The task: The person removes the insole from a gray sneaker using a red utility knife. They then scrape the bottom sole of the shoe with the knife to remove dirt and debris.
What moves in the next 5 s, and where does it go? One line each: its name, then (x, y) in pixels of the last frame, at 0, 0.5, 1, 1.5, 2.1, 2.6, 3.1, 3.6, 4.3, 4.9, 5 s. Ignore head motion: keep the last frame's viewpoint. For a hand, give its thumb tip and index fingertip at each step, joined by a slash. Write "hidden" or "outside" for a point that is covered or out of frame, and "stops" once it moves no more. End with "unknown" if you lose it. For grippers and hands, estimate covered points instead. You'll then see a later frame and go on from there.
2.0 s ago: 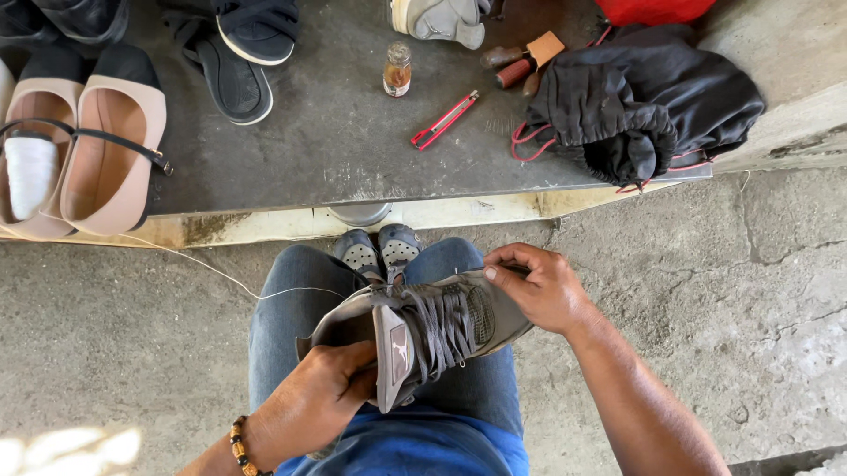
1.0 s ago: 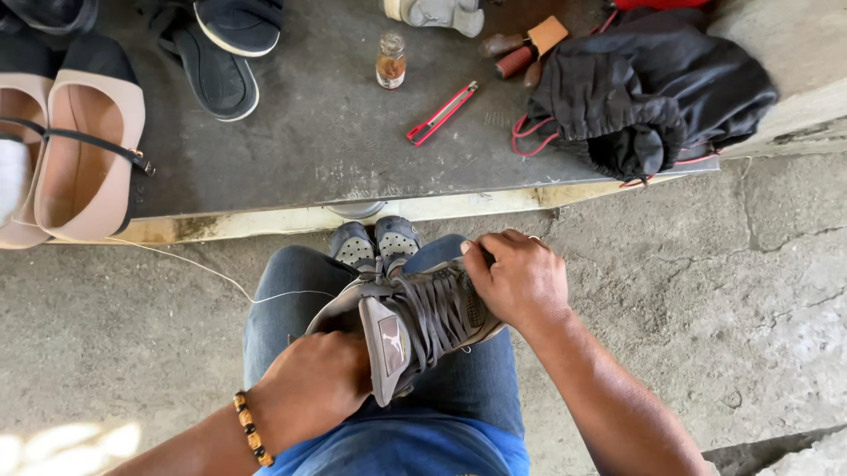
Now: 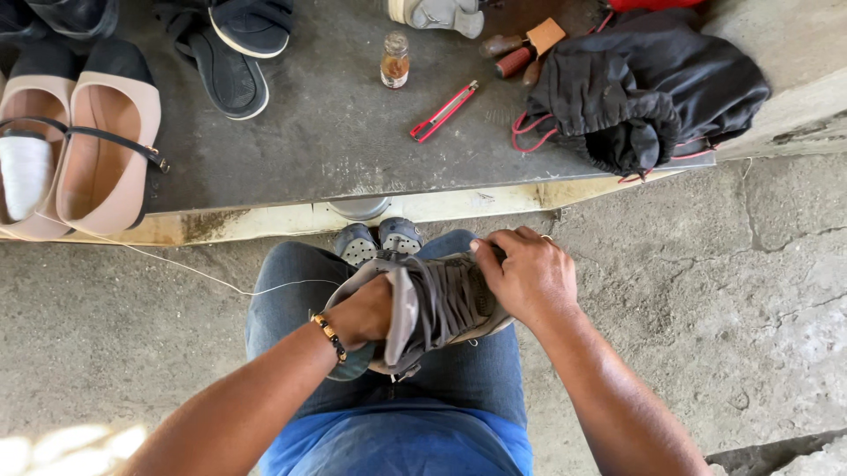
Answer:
gray sneaker: (426, 307) (428, 310) (427, 300) (425, 297) (422, 294) (423, 300) (433, 323) (431, 314) (436, 295) (435, 288) (437, 287)
gray insole with blue underside: (349, 366) (359, 375) (358, 360) (132, 329) (313, 76) (313, 85) stops
left hand: (428, 296)/(420, 307) (428, 309)/(432, 306) (350, 354)/(349, 362) (93, 333)/(101, 293) outside (375, 334)/(388, 328) (449, 345)/(448, 342) (444, 351)/(433, 351) (430, 346)/(411, 348) (411, 312)/(400, 318) (408, 318)/(398, 323)
right hand: (479, 254)/(492, 254) (478, 252)/(492, 253) (470, 238)/(489, 252) (481, 240)/(492, 242) (483, 243)/(493, 248) (486, 244)/(492, 242) (505, 261)/(502, 255) (532, 267)/(539, 241) (530, 262)/(528, 259) (528, 257)/(528, 254) (526, 254)/(526, 250)

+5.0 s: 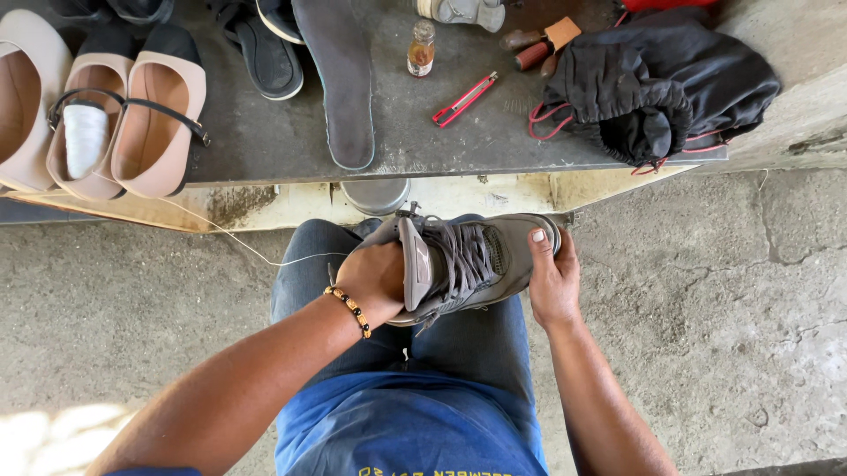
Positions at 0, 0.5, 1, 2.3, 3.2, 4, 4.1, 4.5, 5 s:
gray sneaker: (453, 267) (429, 255) (399, 289) (392, 303) (409, 298) (409, 301) (405, 306) (401, 315) (406, 298)
red utility knife: (464, 99) (464, 99) (464, 99) (464, 99) (533, 195) (501, 293) (511, 299) (518, 281) (514, 285)
left hand: (424, 295)/(414, 302) (401, 305)/(395, 308) (382, 332)/(380, 328) (374, 333)/(377, 324) (396, 320)/(396, 317) (394, 318)/(391, 314) (387, 315)/(386, 312) (378, 313)/(379, 310) (420, 297)/(419, 305)
right hand: (539, 236)/(539, 234) (552, 211)/(520, 196) (478, 267)/(452, 232) (442, 146)/(450, 118) (529, 204)/(531, 170) (522, 311)/(509, 283) (532, 313)/(516, 284) (539, 319)/(527, 274) (534, 324)/(520, 281)

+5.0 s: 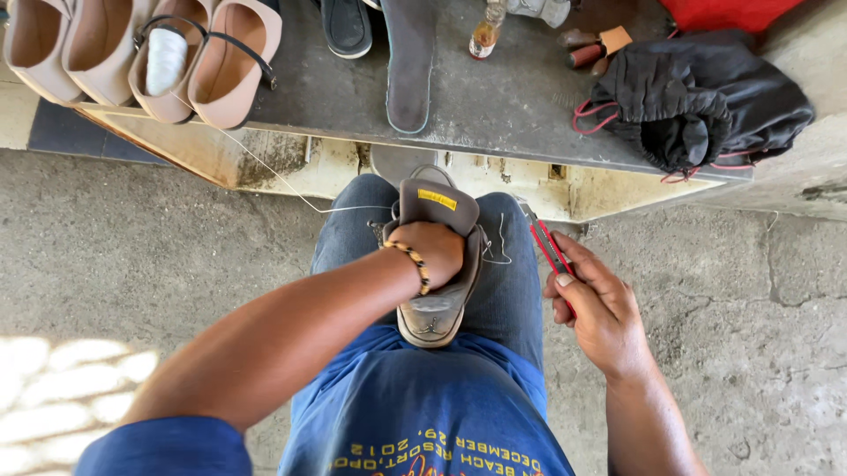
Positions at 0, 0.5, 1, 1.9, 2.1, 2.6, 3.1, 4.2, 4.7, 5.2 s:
gray sneaker: (437, 257) (445, 255) (447, 252) (449, 253) (451, 253) (450, 253) (451, 247) (428, 253) (427, 249) (376, 239)
red utility knife: (551, 249) (543, 234) (527, 264) hidden hidden hidden hidden (542, 76) (534, 84) (534, 84)
left hand: (452, 256)/(447, 266) (424, 235)/(424, 238) (417, 266)/(414, 262) (420, 266)/(418, 250) (422, 262)/(419, 248) (424, 263)/(418, 252) (412, 261)/(410, 260) (286, 228)/(286, 210) (494, 288)/(433, 289) (372, 288)/(387, 273)
right hand: (564, 287)/(555, 248) (557, 280)/(555, 238) (543, 299)/(531, 263) (455, 242)/(460, 242) (452, 248)/(461, 254) (462, 257)/(466, 267) (473, 268)/(470, 262) (524, 130)/(529, 97) (576, 257)/(535, 290) unknown

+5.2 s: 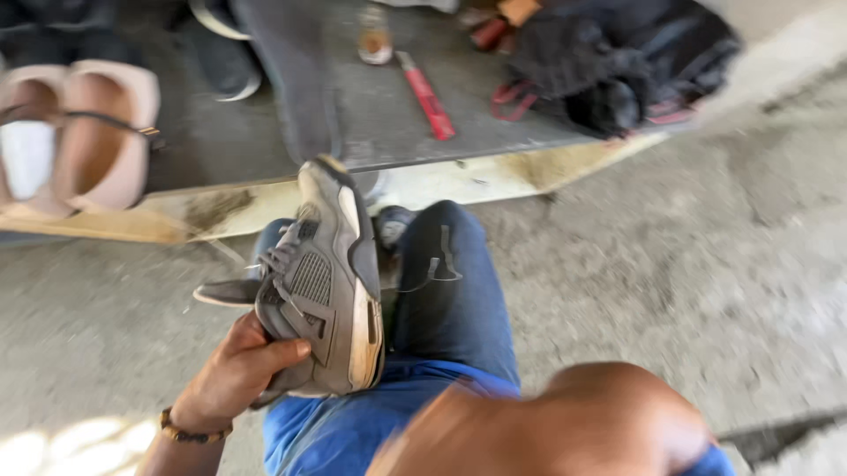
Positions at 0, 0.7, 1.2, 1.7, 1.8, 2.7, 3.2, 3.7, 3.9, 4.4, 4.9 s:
gray sneaker: (322, 284) (314, 273) (342, 262) (331, 252) (330, 256) (322, 256) (329, 247) (345, 244) (344, 247) (353, 257) (384, 260)
left hand: (308, 354)/(325, 330) (293, 366)/(301, 330) (344, 346)/(351, 328) (321, 301)/(332, 281) (319, 297)/(329, 267) (302, 272)/(300, 237) (300, 251)/(302, 216) (322, 298)/(326, 262) (327, 310)/(333, 278) (352, 330)/(357, 314) (375, 340)/(378, 331)

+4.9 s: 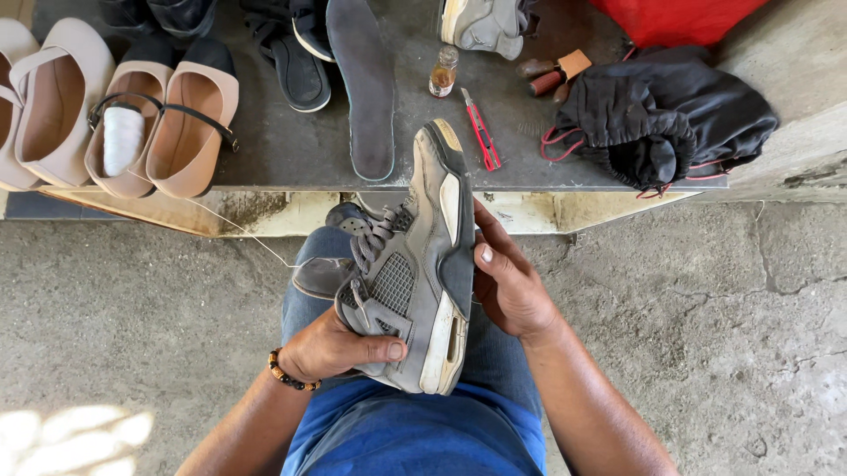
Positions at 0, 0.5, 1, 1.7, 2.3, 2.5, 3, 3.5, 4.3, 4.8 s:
gray sneaker: (413, 271) (419, 279) (400, 293) (418, 298) (435, 301) stops
red utility knife: (480, 130) (480, 130) (480, 130) (508, 192) (499, 289) (514, 289) (540, 292) (521, 310) (503, 317) (498, 320)
left hand: (408, 344)/(412, 335) (328, 254)/(325, 258) (396, 193)/(410, 179) (394, 187)/(413, 181) (455, 256)/(416, 223) (449, 261)/(430, 229) (437, 263)/(431, 230) (462, 241)/(432, 213) (450, 245)/(428, 205) (447, 245)/(425, 205)
right hand: (479, 255)/(467, 204) (472, 306)/(471, 210) (476, 191)/(477, 181) (515, 215)/(517, 206) (512, 313)/(498, 280) (534, 322)/(517, 282) (550, 296)/(522, 276) (489, 317)/(483, 295) (463, 314)/(465, 304) (458, 314)/(458, 306)

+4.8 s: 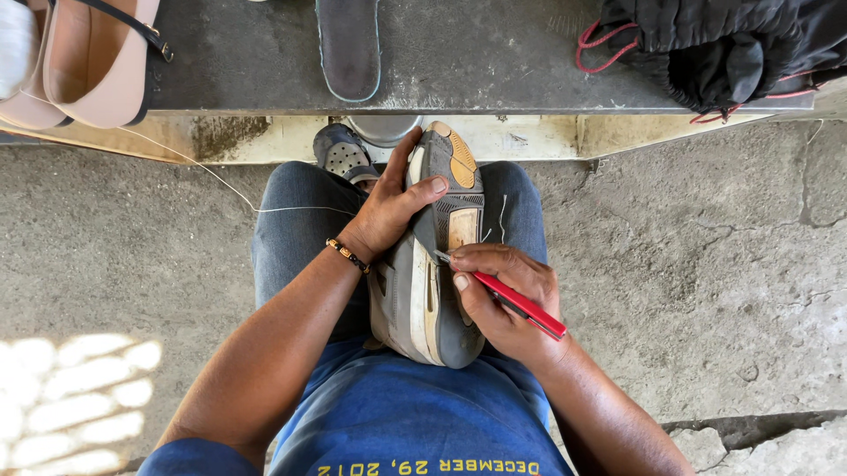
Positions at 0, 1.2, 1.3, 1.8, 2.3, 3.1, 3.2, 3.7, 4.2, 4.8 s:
red utility knife: (507, 296) (508, 322) (508, 323) (509, 316) (498, 320) (513, 322) (509, 307) (492, 317) (494, 345) (543, 281)
left hand: (446, 187)/(422, 130) (442, 202)/(419, 138) (443, 202)/(420, 137) (444, 195)/(417, 135) (447, 194)/(419, 133) (443, 195)/(417, 131) (442, 193)/(417, 132) (444, 194)/(417, 131) (446, 198)/(420, 131) (427, 188)/(411, 129)
right hand: (457, 278)/(457, 269) (468, 304)/(465, 291) (468, 305)/(465, 293) (465, 296)/(465, 284) (456, 298)/(450, 287) (471, 302)/(468, 292) (466, 292)/(465, 281) (452, 294)/(446, 285) (470, 312)/(451, 305) (510, 271)/(498, 250)

